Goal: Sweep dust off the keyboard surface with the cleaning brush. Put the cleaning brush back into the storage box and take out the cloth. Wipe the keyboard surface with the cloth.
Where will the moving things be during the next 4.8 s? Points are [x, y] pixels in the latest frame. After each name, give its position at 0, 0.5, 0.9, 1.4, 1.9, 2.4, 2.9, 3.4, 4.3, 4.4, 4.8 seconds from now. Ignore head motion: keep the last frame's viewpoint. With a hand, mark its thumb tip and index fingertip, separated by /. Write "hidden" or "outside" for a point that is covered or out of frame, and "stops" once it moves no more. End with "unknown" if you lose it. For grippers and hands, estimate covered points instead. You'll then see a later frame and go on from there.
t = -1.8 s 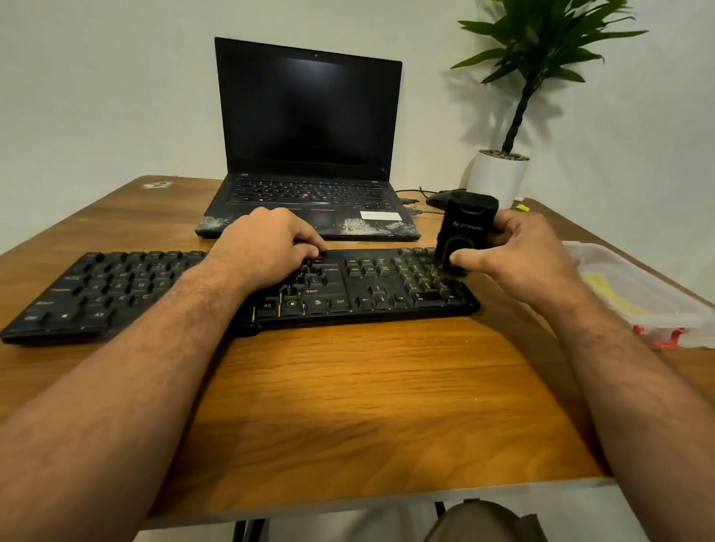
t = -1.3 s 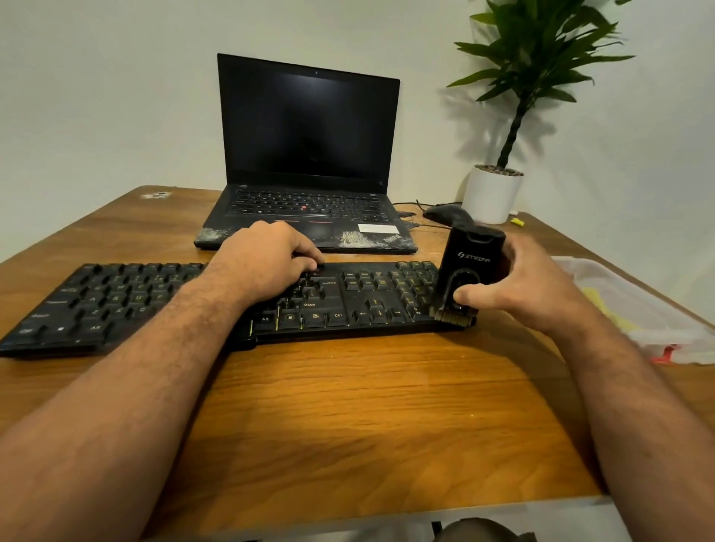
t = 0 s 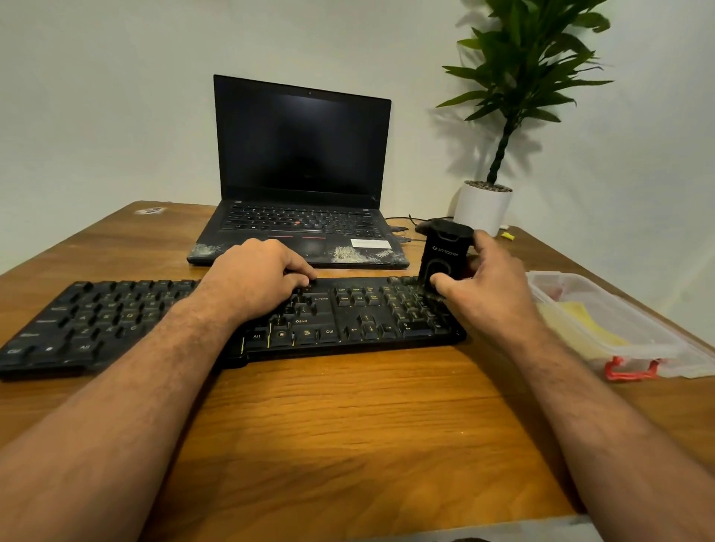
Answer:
black cleaning brush: [444, 257] [425, 260] [433, 258] [485, 294] [545, 383] [536, 382] [536, 382] [536, 382] [536, 382] [536, 382] hidden
yellow cloth: [579, 329] [579, 329] [579, 329] [579, 329] [579, 329] [579, 329] [574, 337] [601, 305] [238, 286] [183, 269] [166, 220]
left hand: [309, 276]/[322, 274] [309, 273]/[322, 272] [309, 271]/[320, 267] [390, 306]/[406, 267] [500, 354]/[521, 335] [569, 323]/[566, 277] [508, 342]/[531, 289] [514, 318]/[536, 277] [232, 278]/[254, 264] [155, 245]/[196, 251] [62, 224]/[69, 233]
right hand: [429, 277]/[445, 238] [411, 277]/[425, 238] [422, 271]/[444, 227] [496, 300]/[530, 231] [577, 369]/[591, 353] [628, 309]/[615, 307] [558, 307]/[547, 296] [608, 285]/[591, 274] [203, 383]/[218, 246] [171, 325]/[146, 239] [165, 215]/[164, 214]

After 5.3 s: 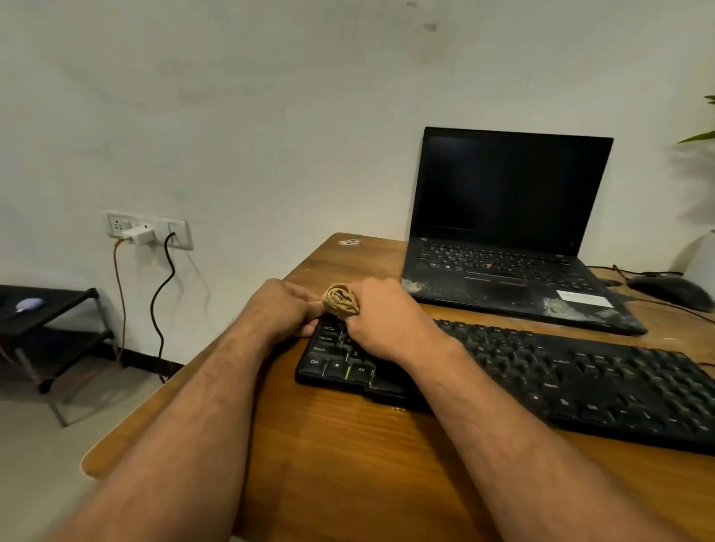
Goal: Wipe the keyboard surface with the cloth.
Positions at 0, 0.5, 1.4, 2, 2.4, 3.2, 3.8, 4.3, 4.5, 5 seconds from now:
yellow cloth: [341, 300] [337, 332] [369, 317] [360, 349] [365, 325] [374, 350] [369, 340] [357, 358] [360, 363] [382, 323]
left hand: [316, 310]/[322, 310] [311, 312]/[332, 308] [318, 319]/[343, 285] [317, 319]/[345, 284] [327, 317]/[354, 289] [321, 319]/[362, 290] [321, 320]/[359, 289] [319, 319]/[361, 290] stops
right hand: [348, 314]/[336, 306] [353, 348]/[309, 325] [379, 327]/[344, 297] [355, 359]/[326, 328] [372, 332]/[338, 307] [386, 356]/[348, 346] [384, 343]/[345, 332] [365, 363]/[323, 346] [380, 374]/[330, 357] [405, 330]/[356, 305]

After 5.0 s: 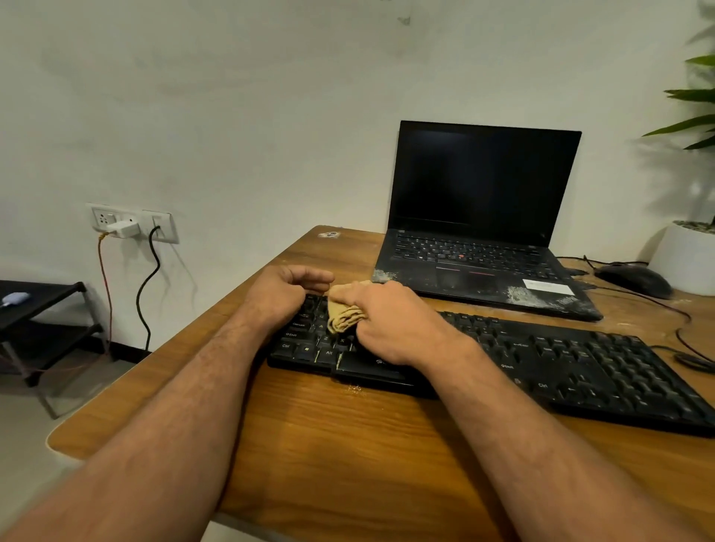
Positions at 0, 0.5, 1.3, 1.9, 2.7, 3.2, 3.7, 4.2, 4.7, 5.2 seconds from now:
yellow cloth: [344, 308] [331, 342] [362, 321] [362, 305] [321, 336] [339, 305] [333, 307] [315, 335] [325, 307] [342, 305]
right hand: [366, 315]/[322, 292] [346, 341]/[308, 330] [383, 330]/[339, 312] [346, 290]/[350, 277] [353, 338]/[305, 334] [360, 309]/[325, 297] [356, 320]/[317, 311] [344, 339]/[298, 344] [345, 328]/[303, 316] [363, 305]/[327, 296]

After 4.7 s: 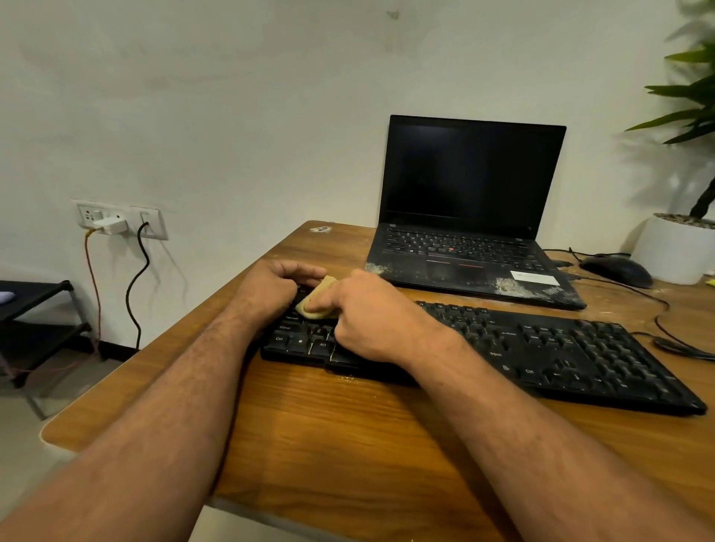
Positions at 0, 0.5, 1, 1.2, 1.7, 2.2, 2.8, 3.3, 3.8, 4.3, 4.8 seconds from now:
yellow cloth: [317, 298] [334, 296] [328, 324] [370, 277] [329, 312] [351, 288] [342, 299] [350, 293] [341, 298] [361, 283] [321, 324]
left hand: [284, 298]/[325, 276] [285, 299]/[326, 278] [285, 298]/[326, 279] [288, 296]/[328, 278] [285, 299]/[329, 280] [288, 298]/[329, 279] [289, 299]/[330, 279] [293, 293]/[318, 272] [313, 284]/[327, 269] [304, 277]/[310, 266] [307, 290]/[319, 275]
right hand: [337, 319]/[296, 308] [355, 297]/[319, 288] [334, 330]/[305, 319] [372, 269]/[354, 249] [356, 328]/[310, 323] [366, 296]/[341, 282] [370, 313]/[332, 298] [367, 311]/[337, 294] [369, 317]/[328, 300] [387, 292]/[362, 272] [351, 341]/[300, 335]

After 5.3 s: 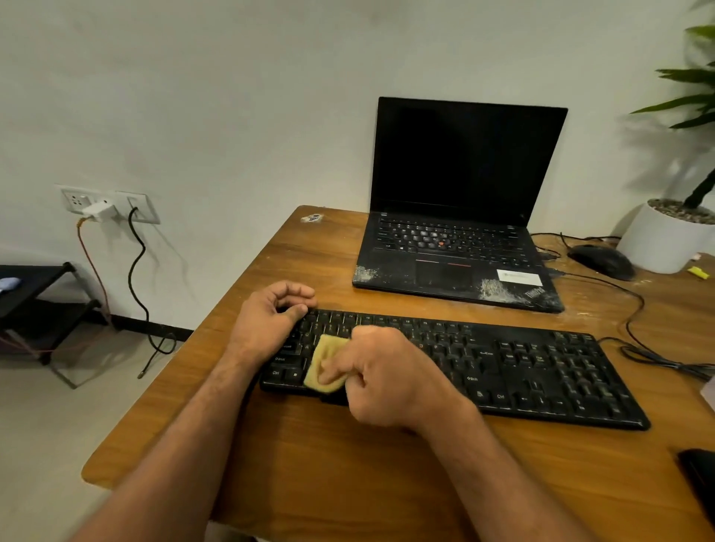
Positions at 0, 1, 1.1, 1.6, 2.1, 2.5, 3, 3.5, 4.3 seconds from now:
yellow cloth: [326, 363] [335, 329] [324, 359] [344, 335] [350, 327] [359, 319] [346, 323] [368, 312] [342, 348]
left hand: [304, 306]/[313, 295] [303, 305]/[314, 294] [304, 305]/[314, 295] [304, 304]/[319, 290] [348, 382]/[343, 301] [334, 354]/[332, 295] [320, 335]/[327, 301] [325, 332]/[326, 295] [311, 330]/[326, 299]
right hand: [356, 373]/[317, 371] [356, 349]/[321, 323] [349, 375]/[316, 368] [365, 352]/[337, 347] [359, 339]/[334, 313] [385, 334]/[355, 311] [359, 338]/[326, 319] [385, 317]/[357, 299] [358, 367]/[318, 342]

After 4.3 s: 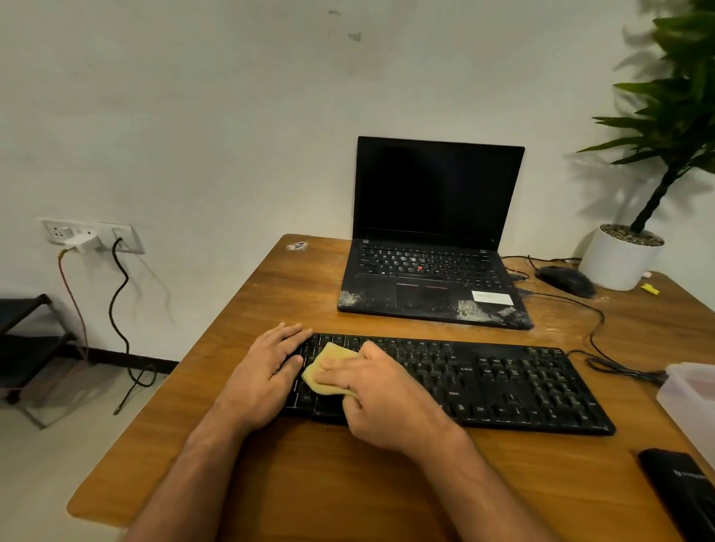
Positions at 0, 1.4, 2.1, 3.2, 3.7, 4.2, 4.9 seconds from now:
yellow cloth: [328, 370] [376, 336] [348, 362] [348, 371] [376, 349] [396, 338] [412, 356]
left hand: [298, 353]/[312, 324] [318, 360]/[315, 322] [316, 359]/[316, 324] [306, 351]/[315, 332] stops
right hand: [344, 387]/[305, 365] [398, 347]/[367, 321] [365, 382]/[333, 354] [369, 390]/[332, 377] [386, 354]/[373, 322] [410, 347]/[389, 320] [423, 353]/[405, 336]

